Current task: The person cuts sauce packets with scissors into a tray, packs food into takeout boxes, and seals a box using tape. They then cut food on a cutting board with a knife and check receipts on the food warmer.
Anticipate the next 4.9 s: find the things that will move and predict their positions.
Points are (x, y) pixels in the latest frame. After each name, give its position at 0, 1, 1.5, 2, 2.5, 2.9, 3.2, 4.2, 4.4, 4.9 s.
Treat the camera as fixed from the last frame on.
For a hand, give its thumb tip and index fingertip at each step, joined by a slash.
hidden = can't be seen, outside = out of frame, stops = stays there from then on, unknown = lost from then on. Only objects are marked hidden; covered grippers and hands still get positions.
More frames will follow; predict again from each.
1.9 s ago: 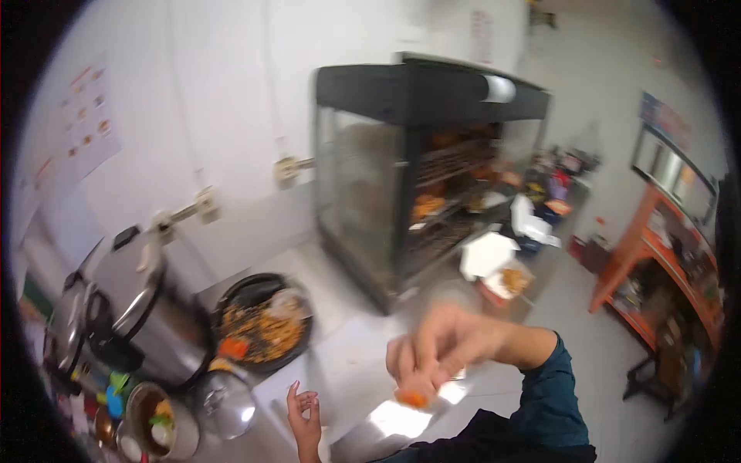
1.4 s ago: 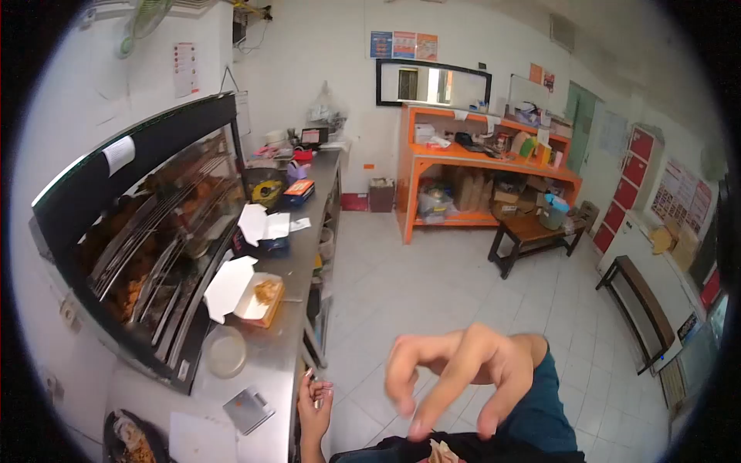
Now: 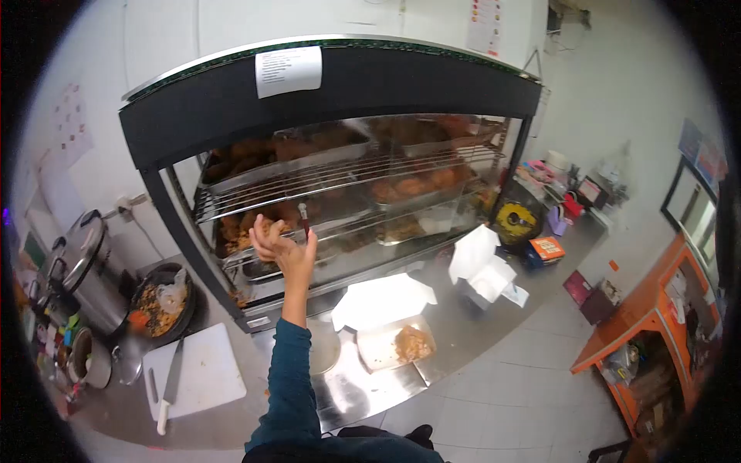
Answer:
sliding glass warmer door with red handle: (380, 194) (303, 215) stops
left hand: (308, 231)/(281, 222) (208, 272)/(155, 279) (207, 292)/(158, 296) (461, 278)/(420, 249) (571, 379)/(587, 352) (560, 326)/(554, 298) (505, 279)/(488, 276) (471, 288)/(457, 301) (471, 290)/(461, 299) (473, 289)/(464, 297)
right hand: (464, 457)/(463, 458) (454, 426)/(471, 424) (462, 426)/(477, 424) (511, 440)/(519, 442) outside (545, 394)/(546, 395) (557, 365)/(556, 366) (560, 269)/(566, 263) (543, 281)/(543, 274) (533, 301)/(526, 293)

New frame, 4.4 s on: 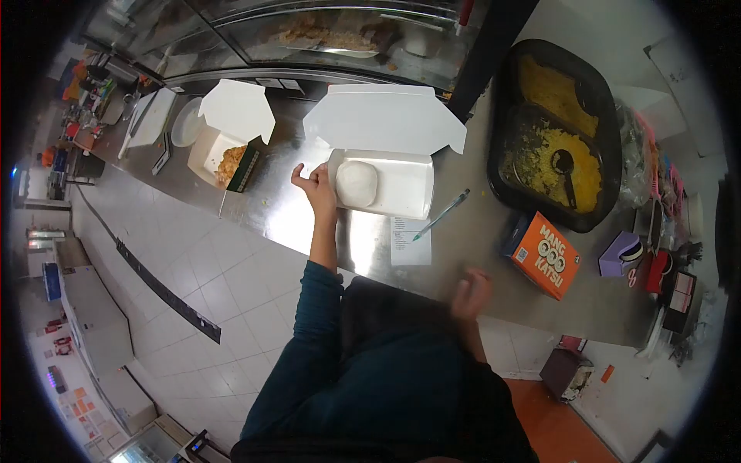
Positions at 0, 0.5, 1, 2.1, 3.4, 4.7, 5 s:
left hand: (323, 165)/(303, 165) (327, 167)/(309, 165) (305, 199)/(269, 192) (315, 290)/(283, 288) (317, 277)/(289, 274) (409, 312)/(392, 310) (451, 312)/(432, 313)
right hand: (462, 283)/(476, 275) (403, 281)/(408, 258) (406, 281)/(412, 262) (457, 273)/(468, 264) (464, 274)/(474, 266) (678, 258)/(681, 258) (675, 205)/(676, 203)

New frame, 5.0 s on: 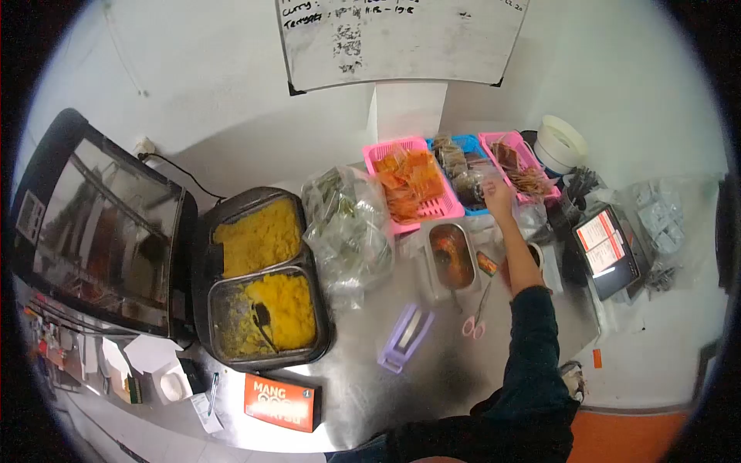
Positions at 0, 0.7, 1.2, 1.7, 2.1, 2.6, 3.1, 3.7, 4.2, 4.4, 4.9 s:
bunch of small sauce packets: hidden (504, 182) (509, 146) (332, 194) (331, 179) (179, 342) (165, 365) (166, 368) (162, 374) stops
closed orange Mang Katsu box: (281, 403) (281, 403) (281, 403) (281, 403) (281, 403) (281, 403) (281, 403) (281, 403) (281, 403) (281, 403) (260, 400)
left hand: (298, 447)/(286, 451) (309, 448)/(295, 458) (310, 455)/outside (317, 458)/outside (324, 462)/outside outside outside outside outside outside (191, 448)/(183, 459)
right hand: (484, 189)/(485, 186) (502, 180)/(504, 179) (502, 138)/(505, 139) (331, 205)/(321, 192) (315, 188)/(321, 182) (155, 372)/(152, 362) (149, 381)/(145, 373) (154, 378)/(140, 372) (152, 393)/(139, 378) (174, 411)/(159, 393) (264, 422)/(272, 403)

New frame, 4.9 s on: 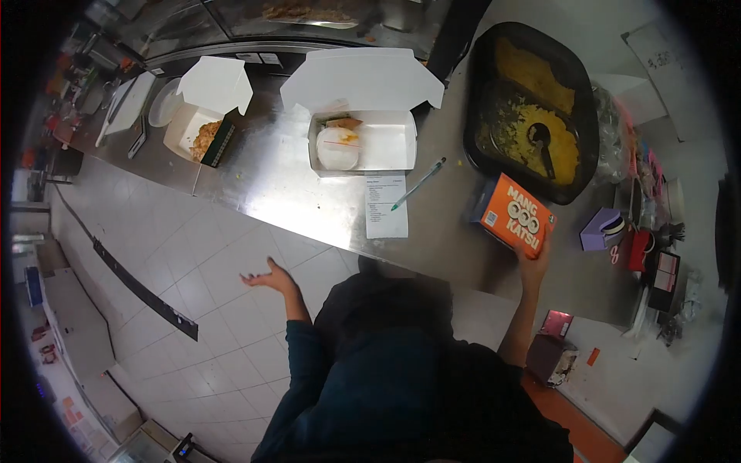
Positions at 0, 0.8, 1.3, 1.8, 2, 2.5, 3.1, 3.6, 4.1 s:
closed orange Mang Katsu box: (515, 215) (465, 186) (451, 197) (451, 197) (451, 197) (451, 197) (451, 197) (451, 197) hidden
left hand: (270, 258)/(241, 275) (357, 220)/(315, 204) (218, 167)/(183, 163) (206, 186)/(176, 193) (201, 247)/(200, 251) (209, 302)/(211, 305) (176, 241)/(176, 243) (179, 233)/(180, 234) (180, 220)/(182, 217)
right hand: (515, 243)/(546, 224) (466, 223)/(513, 206) (404, 253)/(412, 238) (401, 259)/(408, 248) (399, 267)/(400, 267) (381, 297)/(385, 295) unknown

